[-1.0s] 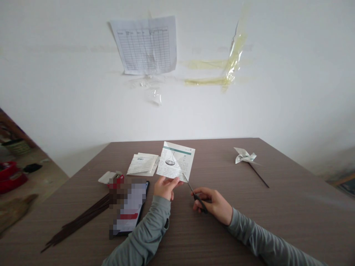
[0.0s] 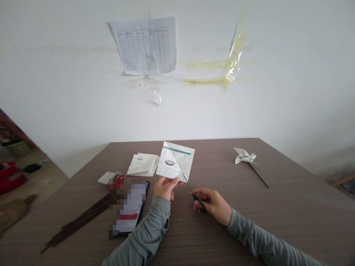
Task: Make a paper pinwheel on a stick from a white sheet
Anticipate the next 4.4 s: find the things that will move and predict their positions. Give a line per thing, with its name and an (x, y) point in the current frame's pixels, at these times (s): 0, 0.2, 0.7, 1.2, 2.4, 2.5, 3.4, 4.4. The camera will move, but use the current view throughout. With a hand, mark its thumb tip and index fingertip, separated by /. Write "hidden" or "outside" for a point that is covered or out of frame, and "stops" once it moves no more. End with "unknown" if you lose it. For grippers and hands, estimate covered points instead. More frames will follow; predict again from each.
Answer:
left hand: (179, 178)/(175, 175) (179, 179)/(175, 176) (182, 179)/(176, 178) (182, 179)/(177, 179) (186, 181)/(178, 179) (186, 180)/(179, 177) (182, 179)/(176, 180) (183, 179)/(177, 178)

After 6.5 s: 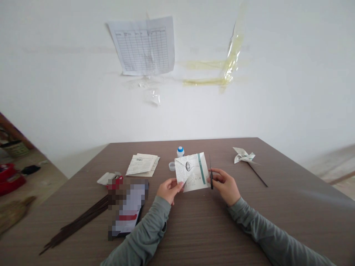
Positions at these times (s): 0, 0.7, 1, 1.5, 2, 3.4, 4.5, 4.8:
white printed paper square with green stripe: (192, 172) (189, 173) (188, 172) (189, 178) (191, 172) (182, 167) (170, 161) (170, 162)
black-handled scissors: (211, 176) (207, 180) (205, 181) (205, 184) (207, 180) (205, 183) (198, 193) (195, 197)
left hand: (185, 183)/(181, 182) (182, 181)/(178, 183) (180, 179)/(175, 181) (181, 179)/(176, 181) (190, 184)/(182, 184) (184, 184)/(180, 181) (175, 178)/(172, 174) (176, 177)/(171, 174)
right hand: (205, 178)/(206, 172) (202, 183)/(203, 176) (199, 186)/(201, 178) (199, 187)/(200, 179) (200, 181)/(203, 175) (198, 182)/(199, 178) (192, 197)/(192, 195) (189, 203)/(189, 200)

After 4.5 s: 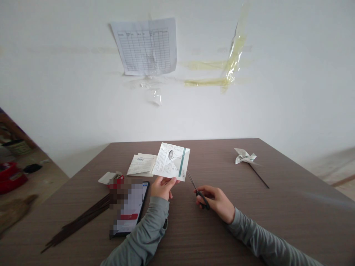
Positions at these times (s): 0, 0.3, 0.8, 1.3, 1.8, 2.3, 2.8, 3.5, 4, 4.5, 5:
right hand: (193, 197)/(192, 195) (190, 203)/(189, 200) (190, 206)/(188, 200) stops

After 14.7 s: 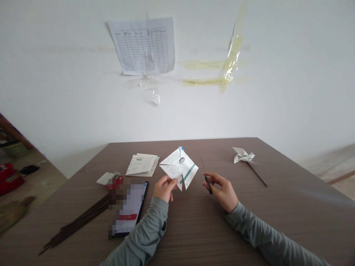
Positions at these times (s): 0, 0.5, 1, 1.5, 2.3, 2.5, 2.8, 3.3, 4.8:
white printed paper square with green stripe: (179, 167) (187, 176) (191, 176) (192, 174) (191, 173) (190, 174) (192, 171) stops
left hand: (181, 179)/(177, 178) (187, 183)/(183, 185) (187, 183)/(182, 187) (182, 177)/(178, 181) (181, 178)/(176, 181) (180, 177)/(175, 180) (186, 181)/(181, 183) (189, 184)/(183, 185) (192, 187)/(185, 189)

